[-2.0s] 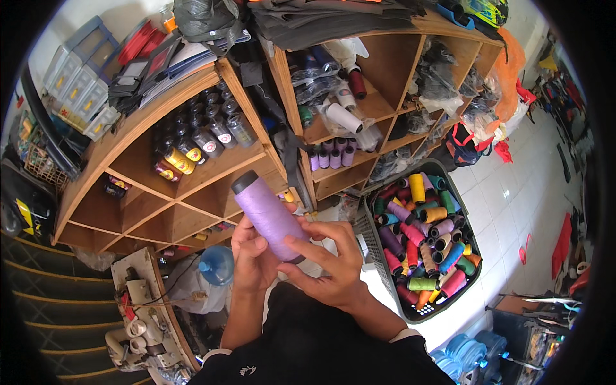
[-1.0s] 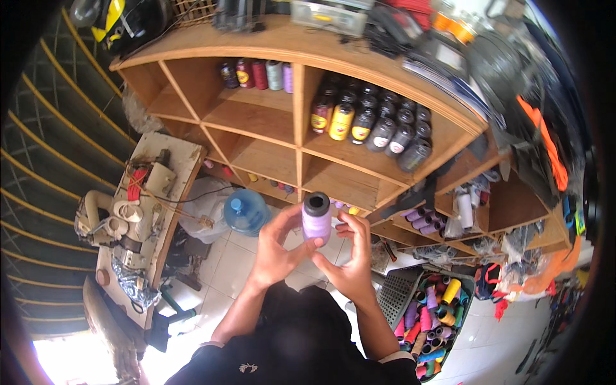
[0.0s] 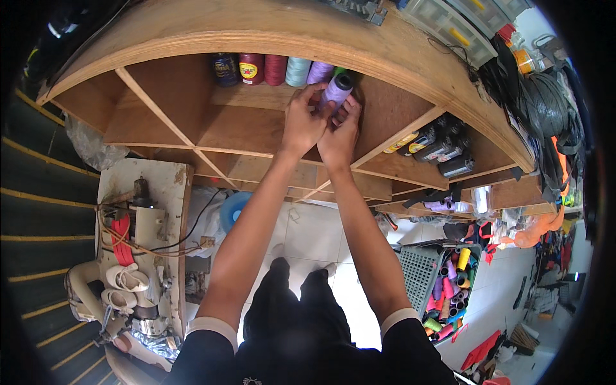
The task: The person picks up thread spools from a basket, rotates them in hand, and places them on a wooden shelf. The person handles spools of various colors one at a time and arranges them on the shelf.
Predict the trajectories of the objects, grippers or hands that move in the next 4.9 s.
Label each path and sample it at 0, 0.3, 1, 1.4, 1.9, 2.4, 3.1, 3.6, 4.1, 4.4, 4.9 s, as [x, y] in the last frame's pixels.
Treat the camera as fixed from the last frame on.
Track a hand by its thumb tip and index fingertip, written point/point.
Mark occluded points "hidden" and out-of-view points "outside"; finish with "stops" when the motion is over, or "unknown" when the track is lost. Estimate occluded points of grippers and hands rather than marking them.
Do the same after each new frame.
lavender thread spool: [337, 91] [339, 84] [340, 84] [341, 85] [335, 84] [362, 91] [425, 113] hidden hidden hidden hidden
pink thread spool: [448, 287] [448, 287] [448, 287] [448, 287] [448, 287] [448, 287] [448, 287] [448, 287] [448, 287] [448, 286] [469, 298]
left hand: [331, 105]/[326, 88] [334, 97]/[328, 81] [335, 94]/[336, 76] [336, 94]/[335, 79] [332, 96]/[331, 82] [358, 249]/[360, 248] outside outside [269, 263]/[265, 259] [263, 261]/[260, 261] [424, 263]/[428, 254]
right hand: [329, 106]/[344, 94] [354, 94]/[346, 83] [351, 79]/[337, 72] [347, 80]/[334, 74] [343, 80]/[343, 73] [333, 174]/[320, 171] [337, 289]/[338, 285] [380, 298]/[381, 295] [441, 301]/[448, 300] [440, 294]/[449, 292] [465, 306]/[470, 303]

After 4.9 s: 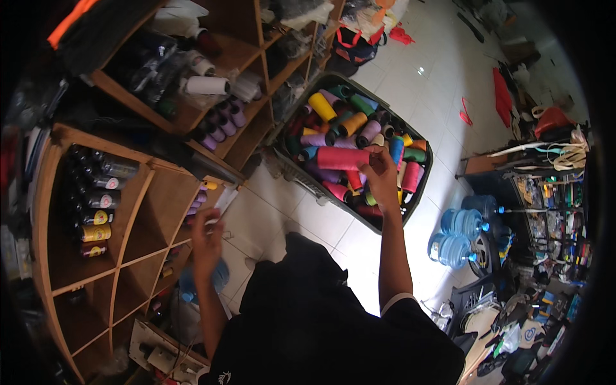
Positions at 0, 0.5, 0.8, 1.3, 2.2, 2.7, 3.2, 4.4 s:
pink thread spool: [344, 159] [177, 229] [140, 263] [115, 295] [115, 297] [117, 303] [116, 300] [120, 306]
left hand: [223, 225]/[216, 214] [198, 252]/[179, 226] [161, 276]/[143, 263] [122, 312]/[125, 289] [110, 316]/[119, 284] [108, 321]/[120, 280] [104, 308]/[120, 281] [116, 326]/[123, 279]
right hand: [357, 166]/[362, 152] [192, 238]/[183, 178] [155, 279]/[155, 264] [145, 306]/[157, 306] [134, 297]/[140, 296] [129, 299]/[138, 300] [129, 306]/[130, 295] [110, 259]/[110, 252]

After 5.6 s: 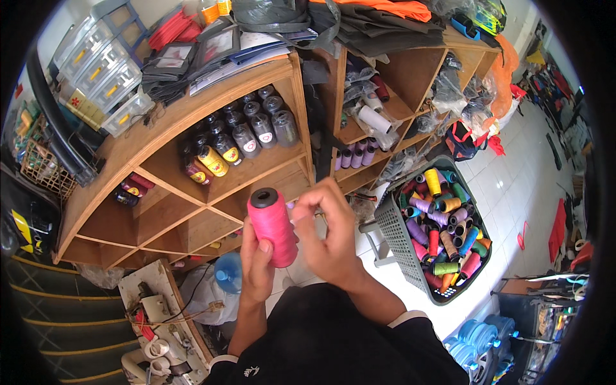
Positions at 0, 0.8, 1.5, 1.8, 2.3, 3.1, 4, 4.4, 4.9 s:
pink thread spool: [272, 227] [278, 227] [267, 231] [248, 224] [250, 227] [236, 234] [238, 234] [242, 234] [244, 231]
left hand: [260, 239]/[267, 201] [276, 241]/[269, 207] [247, 236]/[262, 213] [239, 230]/[243, 215] [229, 235]/[252, 211] [204, 235]/[239, 216] [216, 244]/[234, 212] [219, 243]/[239, 216] [224, 235]/[243, 209]
right hand: [299, 207]/[300, 209] [300, 217]/[301, 211] [285, 267]/[279, 210] [281, 270]/[284, 234] [306, 234]/[294, 226] [263, 280]/[258, 224] [265, 249]/[265, 234] [270, 239]/[276, 235] [268, 246]/[275, 238]

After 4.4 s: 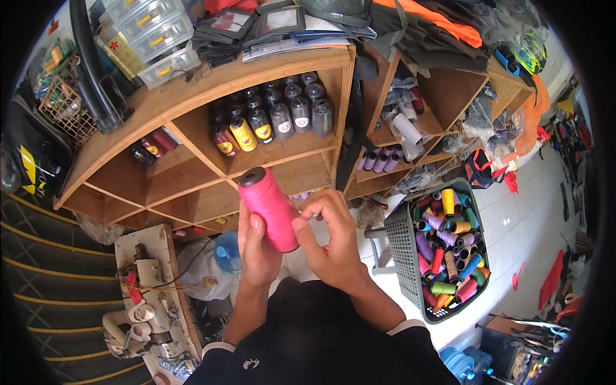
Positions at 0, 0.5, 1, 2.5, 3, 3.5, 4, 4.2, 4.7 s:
pink thread spool: [270, 210] [273, 207] [271, 205] [271, 202] [268, 204] [270, 202] [244, 202] [232, 206] [241, 212]
left hand: [246, 215]/[270, 191] [253, 207]/[274, 186] [247, 203]/[274, 187] [284, 224]/[270, 180] [269, 222]/[273, 183] [266, 218]/[273, 180] [238, 209]/[229, 191] [229, 210]/[220, 194] [230, 222]/[231, 190]
right hand: [298, 221]/[305, 217] [294, 227]/[303, 221] [310, 213]/[312, 204] [301, 222]/[303, 205] [340, 202]/[340, 181] [299, 246]/[299, 211] [258, 253]/[263, 199] [253, 252]/[259, 202] [262, 236]/[263, 202]

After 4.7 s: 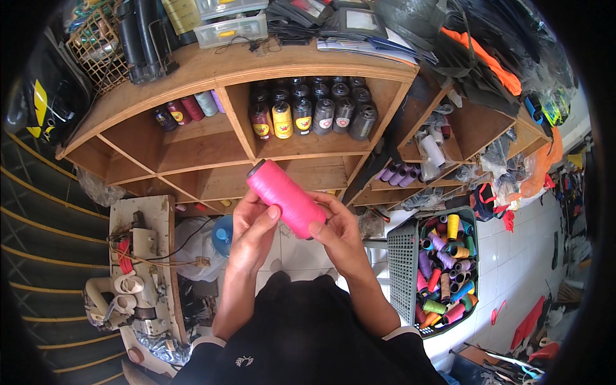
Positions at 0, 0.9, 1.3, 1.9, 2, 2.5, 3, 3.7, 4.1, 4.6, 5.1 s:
pink thread spool: [286, 199] [308, 196] [317, 198] [326, 191] [329, 195] [338, 194] [343, 199] [328, 186] [278, 190] [210, 184] [166, 137]
left hand: [275, 208]/[276, 174] [306, 215]/[282, 182] [316, 217]/[294, 182] [327, 211]/[301, 172] [327, 212]/[304, 171] [329, 217]/[313, 169] [330, 216]/[322, 178] [317, 201]/[303, 174] [278, 208]/[256, 181] [223, 198]/[200, 177] [171, 150]/[160, 140]
right hand: [307, 228]/[309, 193] [319, 228]/[334, 196] [336, 221]/[341, 213] [346, 212]/[351, 208] [348, 213]/[354, 208] [353, 213]/[360, 208] [356, 220]/[362, 216] [327, 236]/[335, 199] [289, 233]/[304, 187] [225, 207]/[223, 176] [173, 152]/[175, 134]

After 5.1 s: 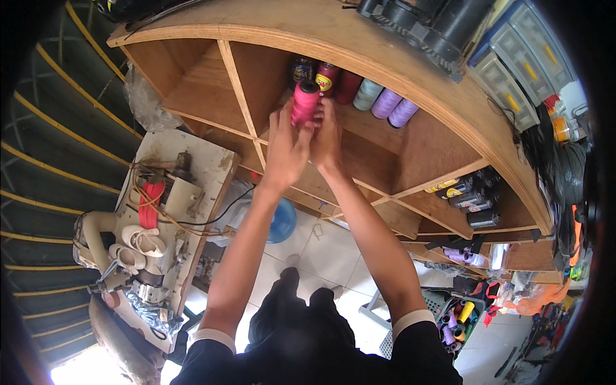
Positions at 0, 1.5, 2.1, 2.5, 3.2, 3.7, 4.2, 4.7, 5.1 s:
pink thread spool: [305, 102] [295, 86] [295, 86] [295, 86] [295, 86] hidden hidden hidden hidden
slim light purple thread spool: [452, 319] [452, 319] [452, 319] [452, 319] [446, 314] [436, 336] stops
slim yellow thread spool: hidden hidden hidden [449, 366] [449, 366] [449, 366] [439, 361] [440, 378] [443, 359]
left hand: [307, 126]/[294, 101] [300, 116]/[293, 105] [255, 266]/[255, 270] [260, 262]/[263, 261] [281, 286]/[278, 280] [318, 277]/[313, 275] [316, 282]/[309, 279] [314, 282]/[309, 279] [319, 265]/[313, 263]
right hand: [299, 124]/[312, 103] [299, 121]/[301, 110] [350, 309]/[351, 308] [373, 328]/[375, 327] [446, 322]/[446, 323] [434, 350]/[431, 355] [442, 359]/[440, 363] [435, 383]/[433, 383] [444, 364]/[442, 367]

